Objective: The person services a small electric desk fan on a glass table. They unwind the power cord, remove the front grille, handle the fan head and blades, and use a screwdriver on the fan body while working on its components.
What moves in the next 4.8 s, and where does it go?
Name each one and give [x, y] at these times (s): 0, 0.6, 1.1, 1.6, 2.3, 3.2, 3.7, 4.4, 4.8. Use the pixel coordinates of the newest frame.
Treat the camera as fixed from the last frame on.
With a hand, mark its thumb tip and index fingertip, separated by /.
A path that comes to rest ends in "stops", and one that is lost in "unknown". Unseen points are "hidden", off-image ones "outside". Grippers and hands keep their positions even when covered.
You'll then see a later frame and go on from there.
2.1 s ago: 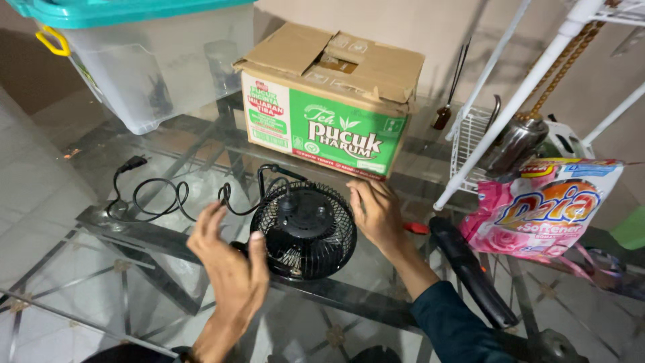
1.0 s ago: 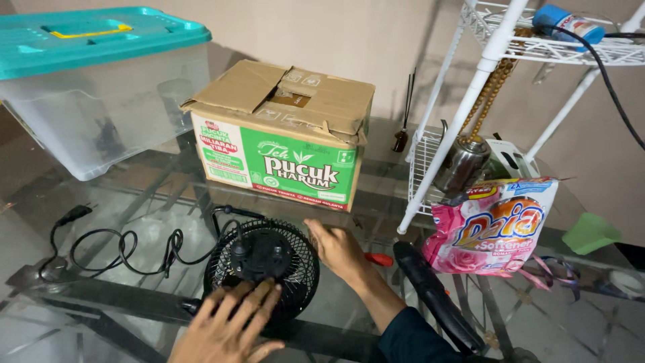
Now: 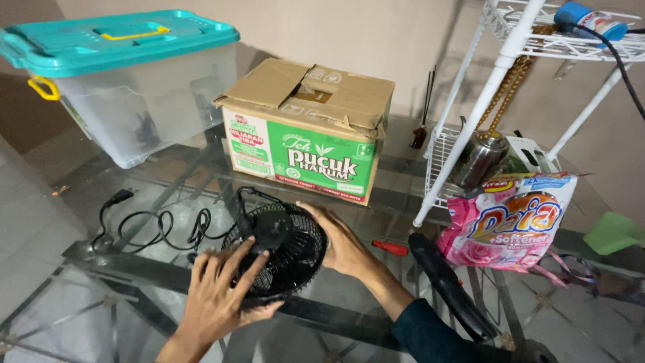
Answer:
black desk fan head with wire grille: [274, 250] [257, 245] [267, 239] [311, 221] [322, 225] [300, 243] [314, 240] [272, 264] [274, 253]
black bent metal fan stand: [240, 206] [262, 198] [220, 253] [267, 240] [271, 271] [256, 249] [254, 247] [254, 227] [246, 230]
left hand: [279, 300]/[262, 251] [241, 283]/[214, 226] [209, 261]/[218, 219] [263, 242]/[254, 224] [258, 230]/[268, 211] [230, 207]/[232, 200] [213, 203]/[216, 200] [201, 190]/[204, 189] [180, 188]/[184, 186]
right hand: [305, 258]/[300, 202] [291, 263]/[291, 198] [299, 238]/[306, 190] [347, 200]/[324, 193] [357, 195]/[324, 194] [311, 224]/[326, 157] [326, 226]/[323, 187] [271, 280]/[274, 211] [274, 275]/[290, 204]

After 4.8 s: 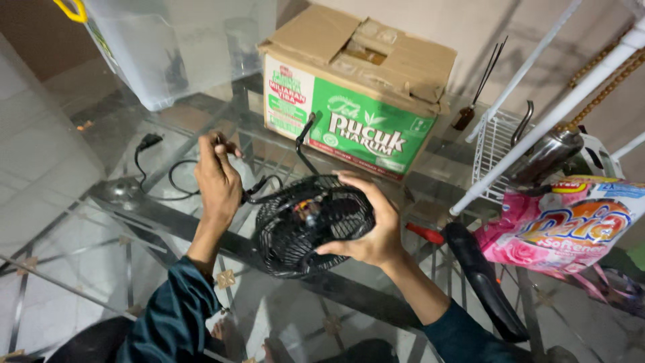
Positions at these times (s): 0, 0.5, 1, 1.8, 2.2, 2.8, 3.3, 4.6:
black desk fan head with wire grille: [313, 225] [345, 202] [400, 169] [391, 184] [362, 239] [326, 246] [326, 242] [299, 232]
black bent metal fan stand: [277, 194] [275, 201] [296, 230] [257, 204] [260, 203] [259, 202] [262, 204] [291, 188]
left hand: [219, 142]/[223, 141] [231, 153]/[234, 143] [262, 191]/[274, 178] [194, 153]/[201, 143] [197, 149]/[200, 145] [196, 149]/[202, 144] [202, 151]/[207, 147] [238, 165]/[247, 147]
right hand: [318, 251]/[342, 178] [394, 187]/[376, 165] [467, 141]/[403, 132] [443, 151]/[404, 147] [385, 210]/[367, 169] [332, 230]/[334, 185] [337, 221]/[337, 183] [361, 161]/[357, 156]

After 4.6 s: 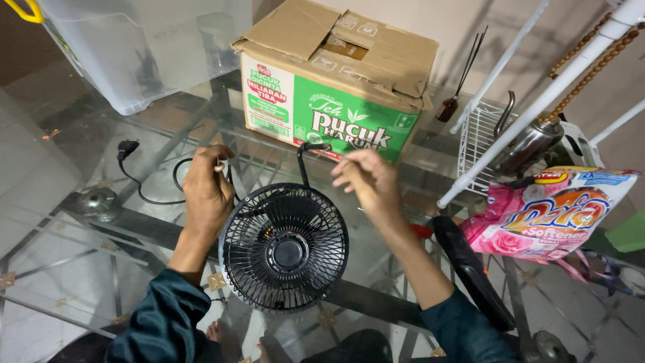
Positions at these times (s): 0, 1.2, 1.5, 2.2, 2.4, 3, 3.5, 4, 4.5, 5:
black bent metal fan stand: [272, 192] [268, 188] [266, 186] [241, 161] [221, 119] [165, 86] [217, 106] [228, 108] [237, 111] [230, 109]
small fan mounting screw: [328, 147] [322, 144] [331, 138] [340, 126] [339, 124] [347, 122] [355, 176] [402, 185] [393, 182] hidden
left hand: [215, 170]/[222, 152] [209, 158]/[216, 152] [204, 152]/[210, 148] [163, 134]/[177, 139] [163, 136]/[179, 140] [167, 137]/[182, 137] [179, 134]/[190, 136] [173, 130]/[189, 137] stops
right hand: [344, 161]/[340, 155] [332, 149]/[328, 140] [337, 147]/[331, 139] [347, 142]/[341, 129] [347, 136]/[338, 127] [359, 128]/[349, 122] [363, 176]/[355, 177] [409, 189]/[405, 182] [397, 188]/[394, 184] [389, 191]/[391, 186]

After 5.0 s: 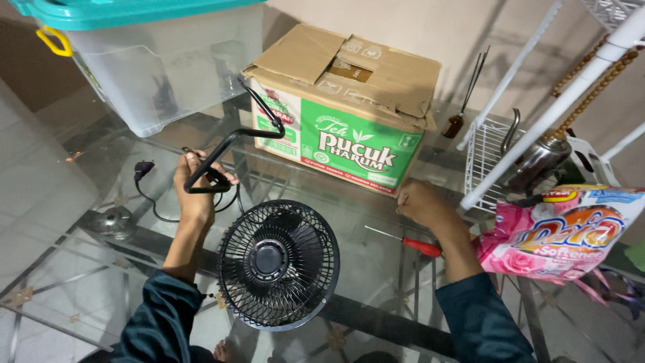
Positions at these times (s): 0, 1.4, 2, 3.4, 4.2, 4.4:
black desk fan head with wire grille: [278, 264] [278, 264] [278, 264] [275, 263] [282, 241] [289, 251]
black bent metal fan stand: [242, 133] [159, 94] [188, 112] [200, 113] stops
left hand: [188, 152]/[206, 156] [136, 184]/[134, 179] [197, 204]/[175, 182] [220, 280]/[206, 258] [276, 295]/[210, 243] [279, 300]/[217, 276]
right hand: [397, 210]/[399, 204] [209, 100]/[212, 116] [209, 116]/[211, 128] [325, 278]/[322, 252] [308, 288]/[313, 222] [309, 290]/[324, 219]

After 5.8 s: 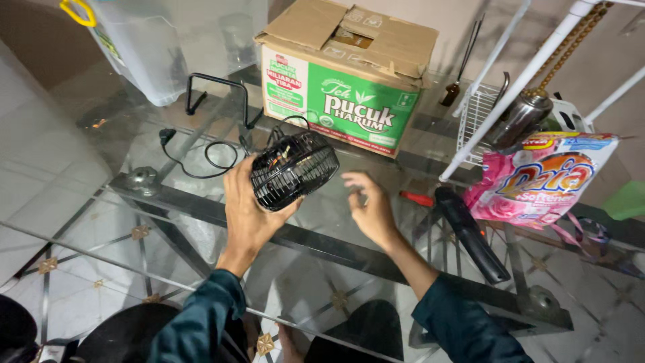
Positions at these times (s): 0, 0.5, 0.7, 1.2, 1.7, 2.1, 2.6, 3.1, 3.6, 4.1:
black desk fan head with wire grille: [294, 169] [293, 166] [292, 167] [291, 167] [261, 159] [268, 163] [272, 161] [275, 161] [278, 161] [284, 144]
small fan mounting screw: hidden hidden hidden hidden hidden [400, 166] [399, 162] [376, 167] [365, 154] [341, 155]
left hand: [298, 199]/[256, 155] [301, 194]/[254, 152] [300, 195]/[254, 152] [301, 193]/[251, 154] [263, 166]/[224, 161] [262, 168]/[230, 164] [258, 166]/[239, 166] [260, 166]/[242, 164] [262, 159]/[249, 160] [270, 139]/[258, 142]
right hand: [354, 192]/[346, 175] [448, 186]/[449, 182] [453, 202]/[460, 198] [410, 173]/[411, 163] [407, 167]/[400, 161] [402, 170]/[402, 166] [401, 161]/[404, 157] [381, 167]/[379, 165] [372, 154]/[366, 154] [342, 159]/[342, 153]

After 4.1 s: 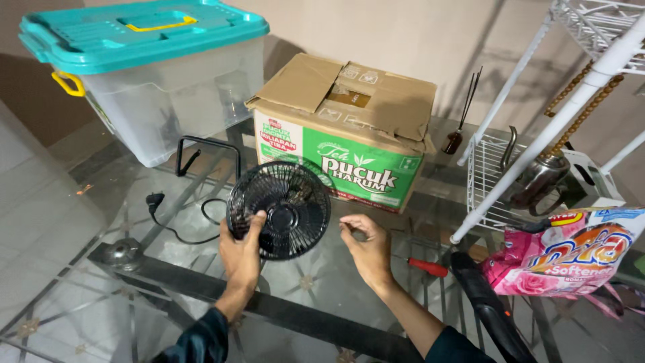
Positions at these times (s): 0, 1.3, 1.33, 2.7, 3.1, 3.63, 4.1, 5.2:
black desk fan head with wire grille: [278, 210] [274, 200] [274, 200] [282, 209] [289, 216] [292, 216] [292, 217] [297, 222]
small fan mounting screw: [341, 223] [341, 223] [344, 221] [362, 203] [356, 197] [352, 187] [348, 188] [348, 200]
left hand: [260, 213]/[248, 214] [249, 199]/[244, 201] [250, 200]/[245, 202] [266, 205]/[255, 201] [284, 219]/[257, 191] [287, 219]/[259, 191] [287, 220]/[258, 192] [299, 239]/[258, 195]
right hand: [342, 227]/[343, 220] [342, 230]/[343, 222] [347, 229]/[346, 221] [364, 212]/[362, 204] [368, 203]/[368, 193] [355, 188]/[354, 184] [352, 189]/[352, 184] [351, 199]/[347, 208]

